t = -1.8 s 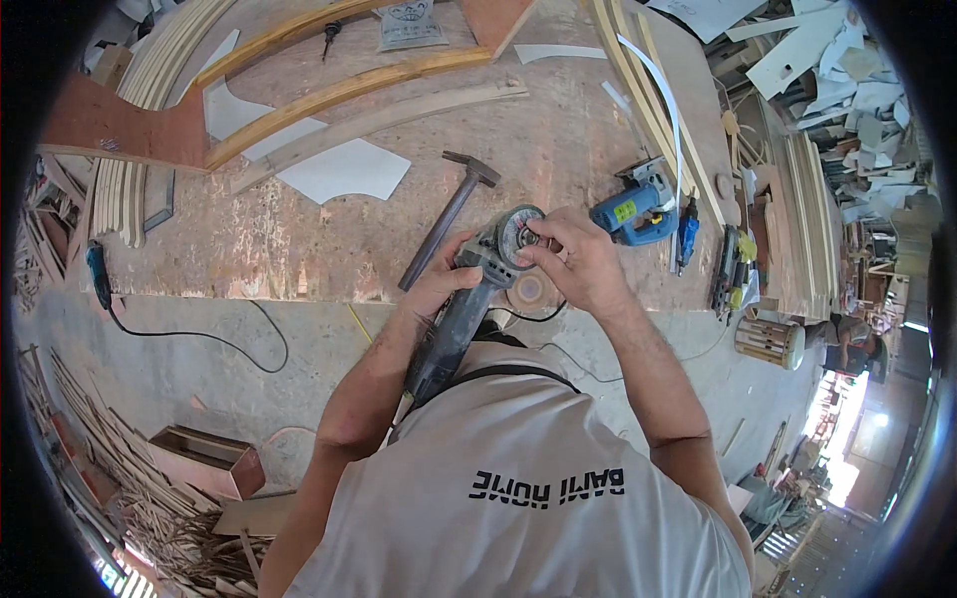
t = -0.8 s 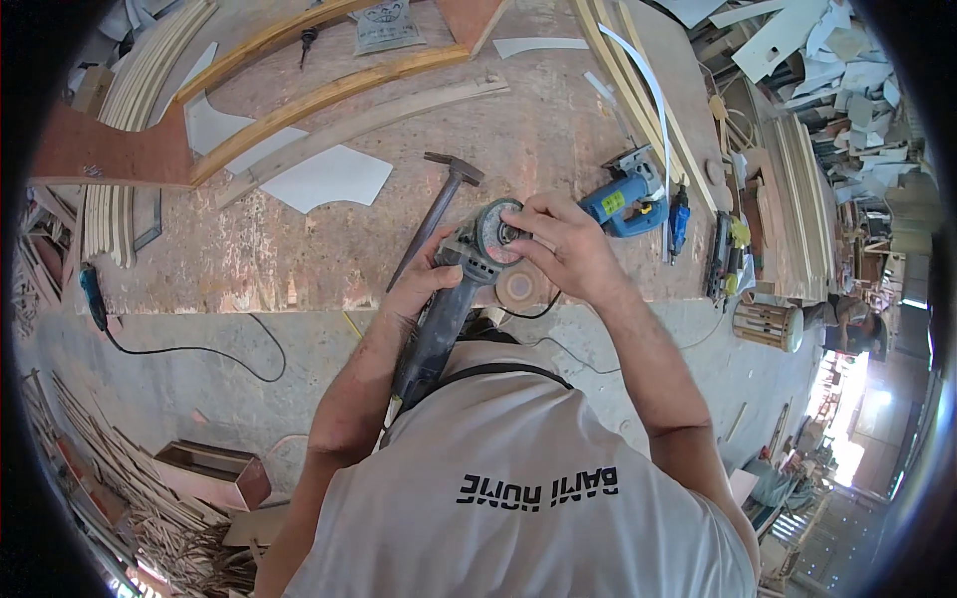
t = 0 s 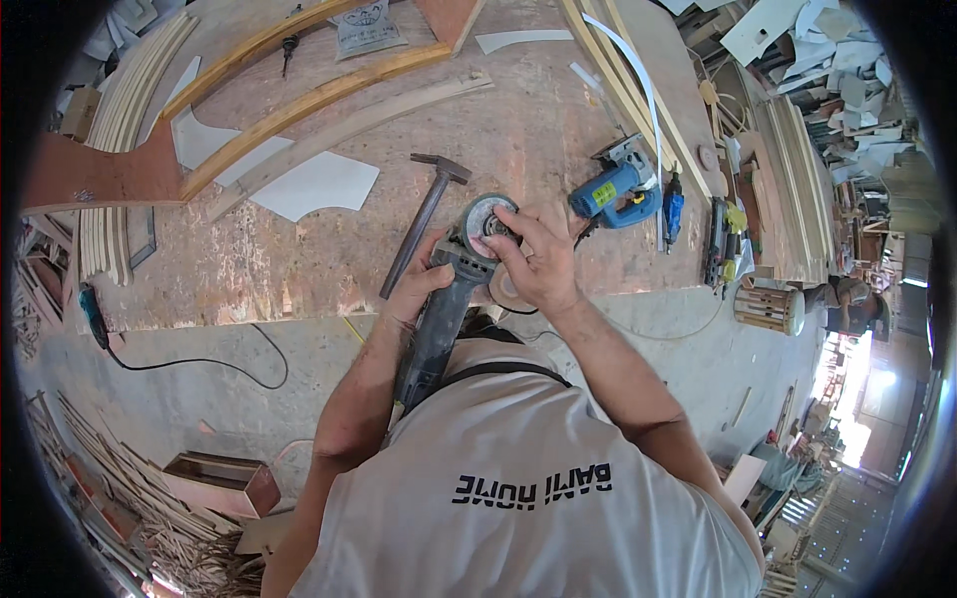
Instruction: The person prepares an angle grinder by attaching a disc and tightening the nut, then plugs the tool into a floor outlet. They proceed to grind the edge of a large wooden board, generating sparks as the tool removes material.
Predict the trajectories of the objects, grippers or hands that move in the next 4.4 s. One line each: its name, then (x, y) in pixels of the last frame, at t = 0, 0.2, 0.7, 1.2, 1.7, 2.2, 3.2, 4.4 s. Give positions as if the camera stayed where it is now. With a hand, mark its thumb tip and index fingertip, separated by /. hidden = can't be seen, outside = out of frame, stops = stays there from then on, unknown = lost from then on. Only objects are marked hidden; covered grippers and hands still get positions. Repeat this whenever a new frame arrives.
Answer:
dark grey angle grinder: (446, 303) (446, 301) (451, 298) (459, 300) (462, 298) (466, 296) (464, 293) (459, 295)
metal grinder lock nut: (495, 227) (499, 227) (507, 226) (517, 227) (522, 228) (527, 229) (520, 220) (511, 223)
left hand: (454, 273)/(461, 230) (454, 270)/(458, 226) (460, 267)/(469, 221) (469, 269)/(479, 224) (474, 271)/(480, 222) (477, 270)/(483, 222) (475, 265)/(477, 220) (465, 270)/(476, 222)
right hand: (494, 245)/(503, 216) (492, 243)/(508, 213) (508, 254)/(504, 222) (517, 252)/(517, 216) (525, 252)/(534, 219) (524, 253)/(535, 218) (515, 238)/(534, 210) (508, 238)/(519, 213)

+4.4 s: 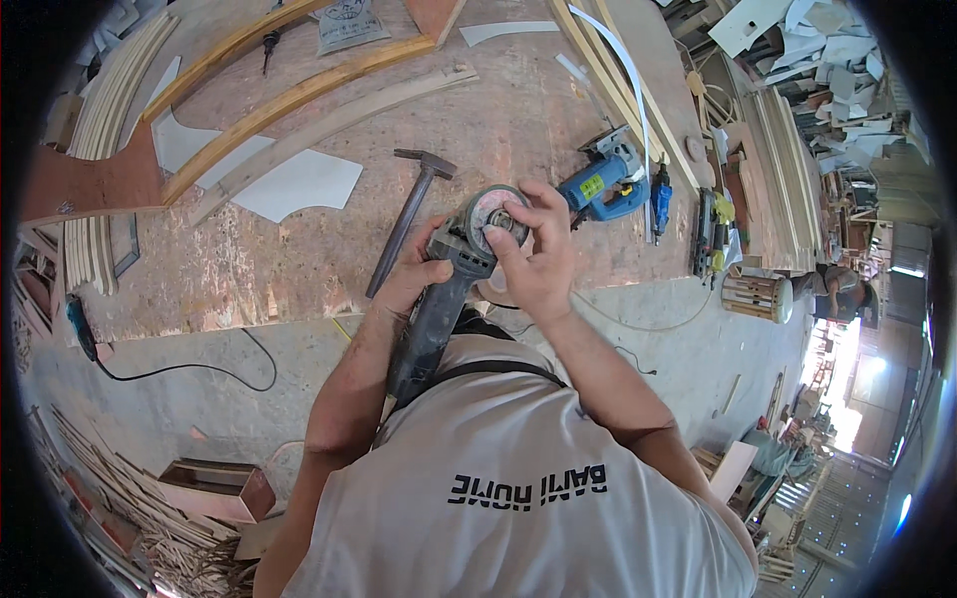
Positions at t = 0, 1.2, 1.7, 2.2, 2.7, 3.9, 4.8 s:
dark grey angle grinder: (447, 295) (453, 297) (455, 303) (454, 299) (458, 299) (397, 198) (293, 178)
metal grinder lock nut: (499, 220) (507, 223) (515, 231) (507, 220) (512, 222) hidden hidden
black grinder power plug with cord: hidden hidden hidden hidden hidden (715, 385) (670, 369)
left hand: (453, 270)/(463, 218) (459, 272)/(464, 220) (464, 278)/(479, 221) (462, 273)/(479, 221) (464, 271)/(476, 215) (381, 150)/(411, 139) (302, 178)/(298, 180)
right hand: (497, 235)/(508, 209) (495, 234)/(503, 206) (515, 248)/(497, 220) (519, 240)/(517, 195) (495, 229)/(498, 202) (413, 258)/(414, 210) (662, 458)/(654, 461)

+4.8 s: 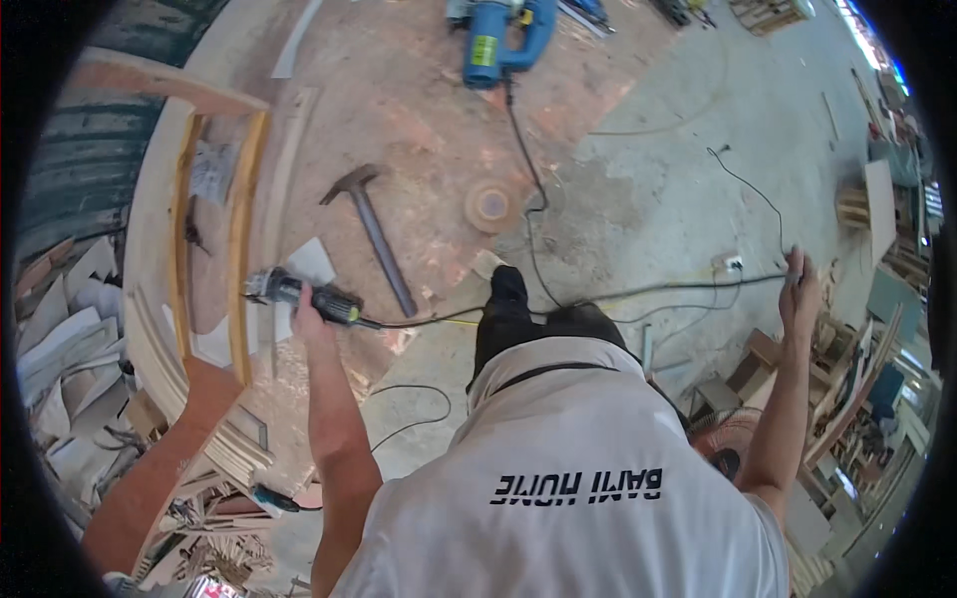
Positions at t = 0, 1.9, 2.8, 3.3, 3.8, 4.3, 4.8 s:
black grinder power plug with cord: (724, 148) hidden hidden (728, 172) (737, 237) (743, 255) (739, 254)
black power plug with thin cord: (731, 265) (731, 265) (722, 263) (733, 309) (740, 314) stops
left hand: (302, 289)/(305, 291) (774, 121)/(771, 131) (723, 237)/(721, 248) (741, 230)/(734, 231) (747, 284)/(741, 284) (742, 273)/(737, 269) (754, 279)/(751, 275)
right hand: (797, 251)/(793, 256) (770, 266)/(764, 264) (717, 264)/(713, 270) (728, 315)/(721, 321) (726, 237)/(720, 242) (724, 269)/(721, 277) (721, 271)/(719, 279)

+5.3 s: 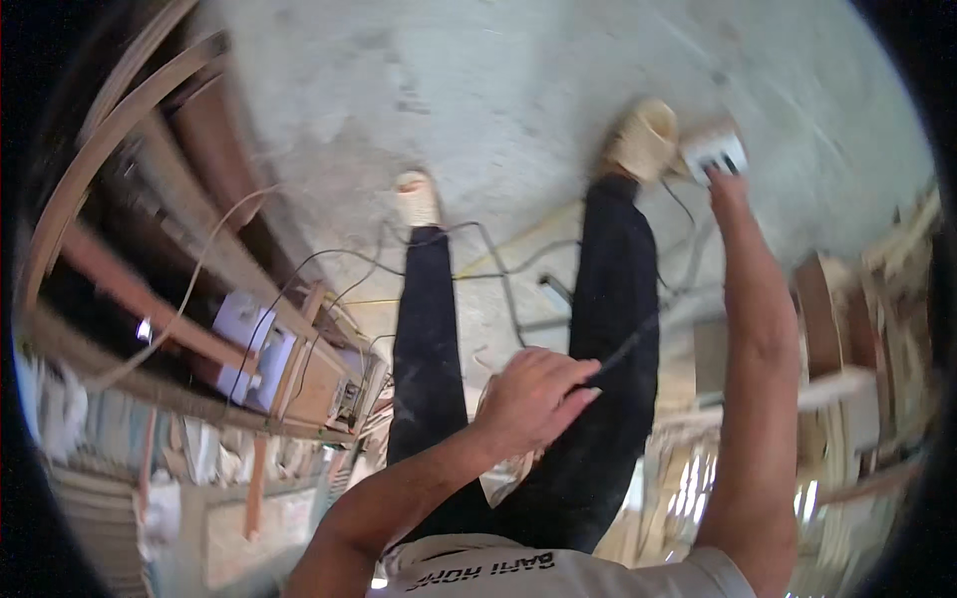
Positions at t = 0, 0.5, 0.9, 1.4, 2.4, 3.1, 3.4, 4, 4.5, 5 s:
dark grey angle grinder: hidden (239, 427) (239, 427) (239, 427) (254, 443) (271, 452) (271, 452) (275, 466) (273, 474) (272, 473)
left hand: (589, 396)/(594, 363) (416, 453)/(412, 440) (358, 422)/(365, 412) (415, 460)/(420, 454) (259, 472)/(259, 460) (286, 482)/(281, 472) (283, 479)/(280, 470) (274, 480)/(280, 474) stops
right hand: (699, 163)/(705, 168) (744, 246)/(747, 244) (644, 366)/(658, 380) (239, 439)/(243, 432) (253, 461)/(256, 454) (261, 466)/(267, 462) (263, 467)/(267, 461) (269, 479)/(271, 473) stops

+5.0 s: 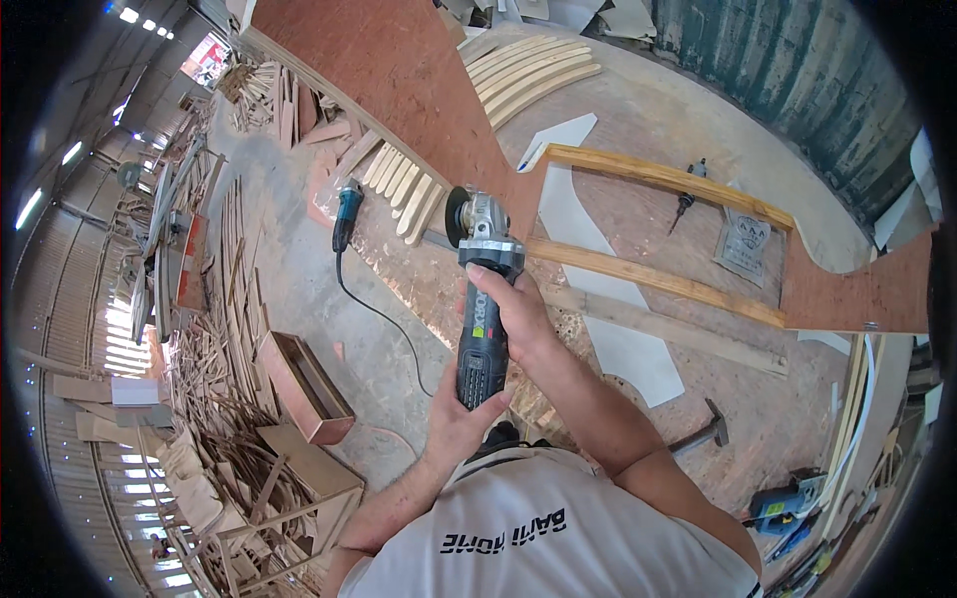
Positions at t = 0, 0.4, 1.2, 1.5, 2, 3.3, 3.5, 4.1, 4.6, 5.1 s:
left hand: (510, 397)/(481, 364) (512, 392)/(482, 372) (514, 395)/(483, 360) (519, 388)/(487, 357) (522, 398)/(491, 370) (525, 408)/(494, 381) (522, 404)/(491, 375) (527, 400)/(493, 368) stops
right hand: (475, 271)/(471, 270) (478, 266)/(473, 265) (486, 262)/(477, 268) (488, 257)/(476, 266) (494, 270)/(480, 274) (495, 284)/(483, 286) (491, 279)/(481, 283) (495, 275)/(484, 278) stops

